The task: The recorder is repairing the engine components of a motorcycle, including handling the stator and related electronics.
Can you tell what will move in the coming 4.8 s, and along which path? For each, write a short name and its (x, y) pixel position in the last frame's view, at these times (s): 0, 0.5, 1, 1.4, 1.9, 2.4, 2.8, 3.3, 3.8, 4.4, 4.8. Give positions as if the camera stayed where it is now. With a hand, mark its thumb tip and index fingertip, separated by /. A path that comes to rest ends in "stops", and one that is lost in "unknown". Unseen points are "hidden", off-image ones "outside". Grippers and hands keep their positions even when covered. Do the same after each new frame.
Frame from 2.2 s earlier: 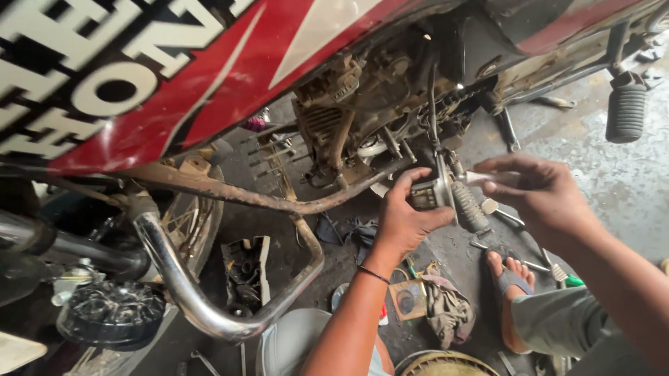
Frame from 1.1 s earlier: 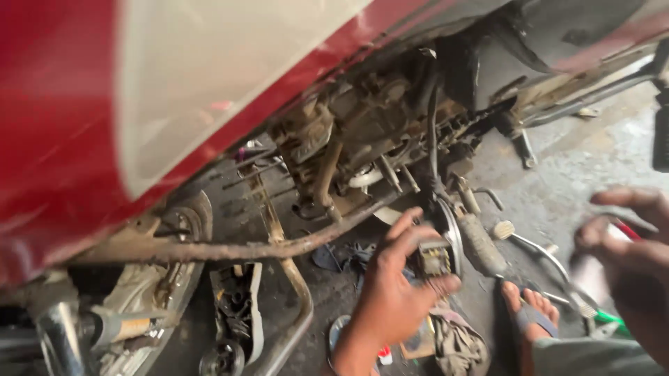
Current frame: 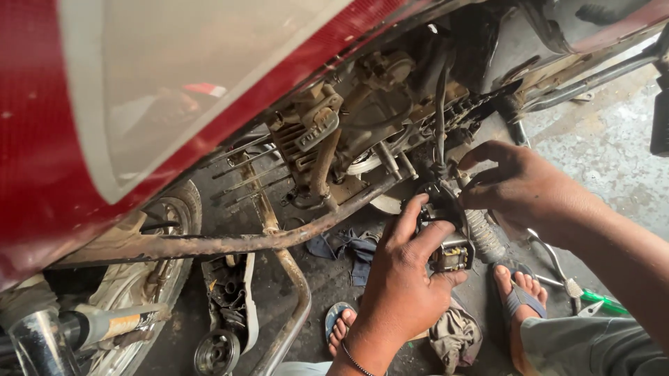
round metal stator plate with coils: (450, 242) (454, 244) (455, 246) (454, 242) (449, 246) (452, 246) (451, 241) (453, 246) (453, 244) (458, 214) (454, 225)
red and white sealant tube: (509, 225) (510, 257) (520, 323) (530, 265) (514, 258) (515, 247) (510, 249) (504, 250) (506, 270) (522, 306) (556, 256)
left hand: (463, 278)/(451, 229) (466, 281)/(453, 230) (466, 270)/(448, 229) (466, 276)/(449, 228) (461, 283)/(447, 233) (464, 284)/(449, 233) (461, 280)/(452, 234) (465, 280)/(452, 232) (466, 265)/(446, 225) (463, 225)/(449, 203) (453, 226)/(443, 206)
right hand: (461, 204)/(462, 171) (475, 238)/(482, 199) (483, 284)/(490, 245) (480, 212)/(500, 185) (465, 220)/(465, 189) (464, 215)/(467, 186) (460, 256)/(471, 220) (473, 224)/(483, 185) (479, 280)/(498, 239) (509, 266)/(506, 277) (560, 273)/(553, 226)

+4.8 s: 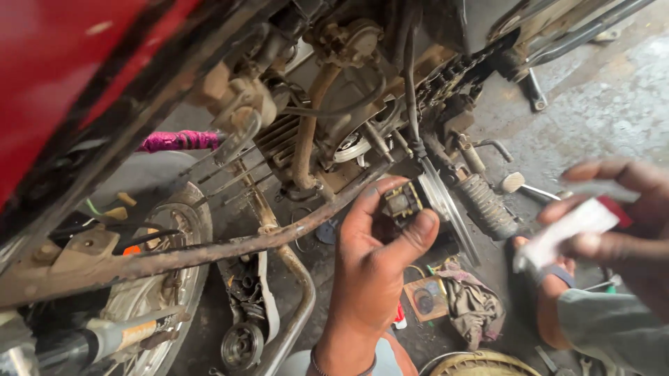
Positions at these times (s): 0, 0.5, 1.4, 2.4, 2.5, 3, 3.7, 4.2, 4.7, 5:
round metal stator plate with coils: (434, 209) (434, 229) (426, 232) (430, 217) (430, 214) (428, 214) (424, 208) (407, 212) (431, 230) (431, 229)
red and white sealant tube: (570, 230) (551, 295) (533, 293) (517, 258) (525, 260) hidden hidden (544, 330) (543, 223) (517, 225)
left hand: (430, 212)/(420, 187) (397, 193)/(401, 184) (388, 195)/(390, 186) (364, 176)/(389, 178) (359, 176)/(385, 176) (360, 174)/(385, 172) (351, 171)/(375, 160) (364, 179)/(373, 169) (437, 224)/(416, 199) (442, 227)/(419, 201)
right hand: (575, 249)/(565, 194) (514, 267)/(506, 254) (497, 257)/(494, 244) (490, 221)/(482, 211) (494, 220)/(487, 207) (504, 272)/(501, 253) (483, 240)/(488, 230) (514, 291)/(503, 265) (544, 241)/(559, 190) (528, 232)/(536, 215)

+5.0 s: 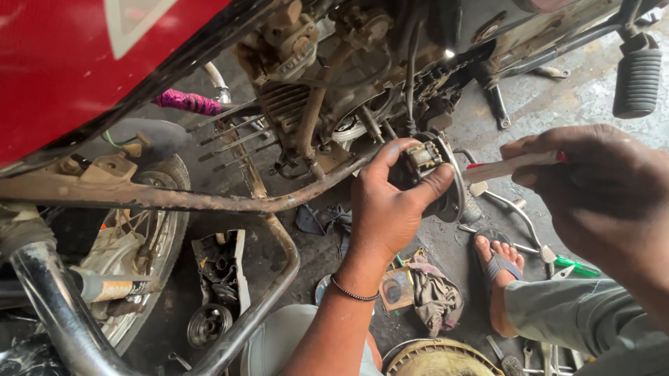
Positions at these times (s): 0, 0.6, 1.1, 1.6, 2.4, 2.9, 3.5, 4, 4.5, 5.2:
round metal stator plate with coils: (439, 172) (438, 178) (438, 175) (436, 172) (427, 159) (425, 154) (412, 152) (397, 155) stops
red and white sealant tube: (512, 166) (504, 176) (505, 190) (508, 191) (513, 186) (520, 187) (512, 171) (515, 160) (512, 170) (512, 165)
left hand: (450, 168)/(429, 150) (451, 164)/(428, 150) (446, 155)/(424, 147) (425, 139)/(419, 140) (389, 120)/(394, 124) (367, 121)/(388, 129) (346, 123)/(369, 126) (332, 137)/(359, 135) (337, 141)/(365, 135) (337, 140)/(364, 136)
right hand: (521, 172)/(528, 155) (517, 175)/(517, 164) (520, 202)/(523, 191) (530, 200)/(536, 188) (537, 202)/(553, 189) (540, 198)/(546, 189) (525, 173)/(542, 169) (526, 165)/(525, 145) (523, 177)/(532, 164) (521, 171)/(534, 161)

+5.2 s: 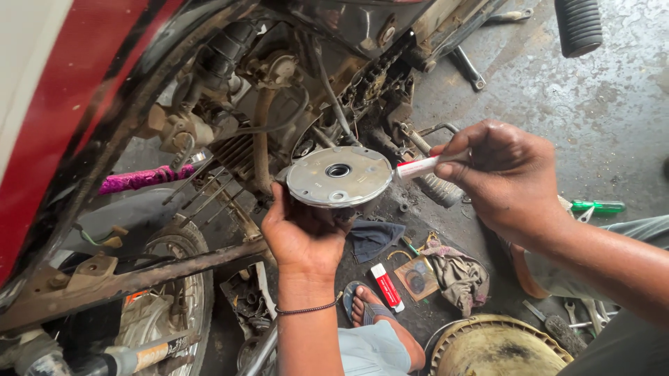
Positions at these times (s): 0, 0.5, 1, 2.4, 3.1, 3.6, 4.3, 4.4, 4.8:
round metal stator plate with coils: (339, 180) (338, 181) (337, 183) (360, 201) (369, 206) (375, 205) (369, 208) stops
red and white sealant tube: (431, 164) (429, 159) (422, 154) (416, 152) (403, 146) (401, 146) (394, 151) (393, 154) (392, 159)
left hand: (274, 185)/(300, 172) (273, 184)/(302, 165) (273, 183)/(304, 164) (291, 195)/(323, 175) (304, 204)/(331, 184) (334, 213)/(343, 187) (375, 234)/(363, 202) stops
right hand: (441, 167)/(449, 155) (439, 157)/(444, 145) (431, 151)/(435, 138) (420, 148)/(424, 138) (409, 138)/(412, 131) (405, 139)/(409, 129) (400, 147)/(404, 134) (400, 148)/(404, 135) (402, 150)/(402, 144)

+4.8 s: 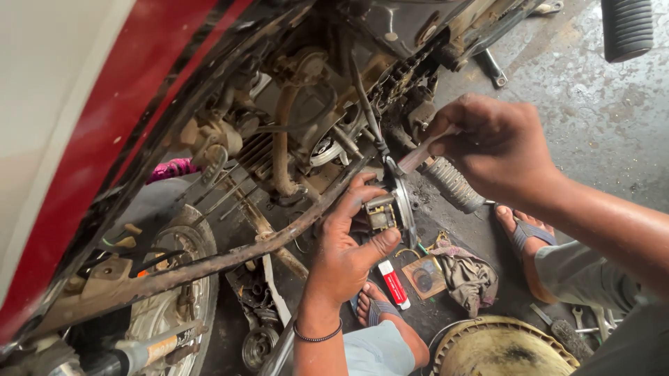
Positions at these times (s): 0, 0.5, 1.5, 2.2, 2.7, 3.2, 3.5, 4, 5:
round metal stator plate with coils: (393, 208) (389, 212) (389, 201) (386, 205) (383, 211) (378, 211) (377, 215) (366, 210) (354, 211)
red and white sealant tube: (421, 153) (418, 173) (455, 232) (437, 235) (450, 223) (456, 231) (460, 240) hidden hidden
left hand: (401, 232)/(387, 198) (402, 232)/(386, 197) (375, 219)/(370, 185) (370, 225)/(368, 190) (371, 230)/(368, 195) (369, 222)/(365, 192) (368, 220)/(365, 193) (345, 196)/(348, 181) (312, 174)/(326, 166)
right hand: (433, 144)/(435, 137) (437, 155)/(436, 151) (428, 191)/(413, 172) (417, 202)/(393, 156) (424, 192)/(425, 200) (438, 201)/(400, 161) (425, 208)/(383, 167) (441, 231)/(396, 196) (458, 232)/(407, 229)

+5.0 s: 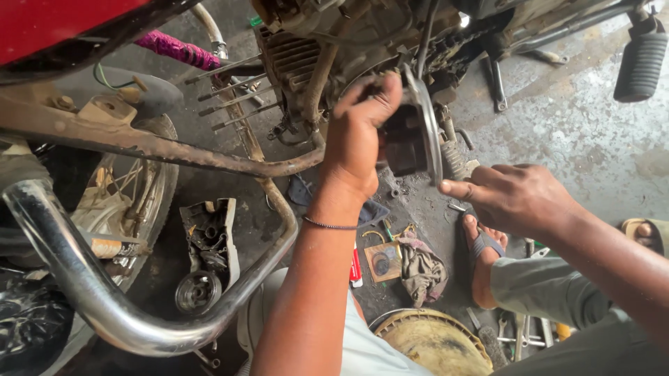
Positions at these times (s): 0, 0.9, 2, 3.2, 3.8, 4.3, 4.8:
round metal stator plate with coils: (415, 134) (429, 110) (449, 116) (440, 112) (436, 109) (436, 109) (444, 107)
red and white sealant tube: hidden (493, 227) (508, 208) hidden hidden hidden (486, 213)
left hand: (392, 77)/(402, 79) (367, 65)/(396, 59) (397, 80)/(418, 75) (433, 108)/(432, 91) (418, 72)/(424, 69) (383, 59)/(405, 58) (385, 59)/(413, 59)
right hand: (479, 200)/(440, 180) (487, 189)/(516, 125) (503, 156)/(460, 131) (481, 158)/(456, 91) (476, 197)/(443, 161) (476, 181)/(490, 132) (488, 177)/(484, 154)

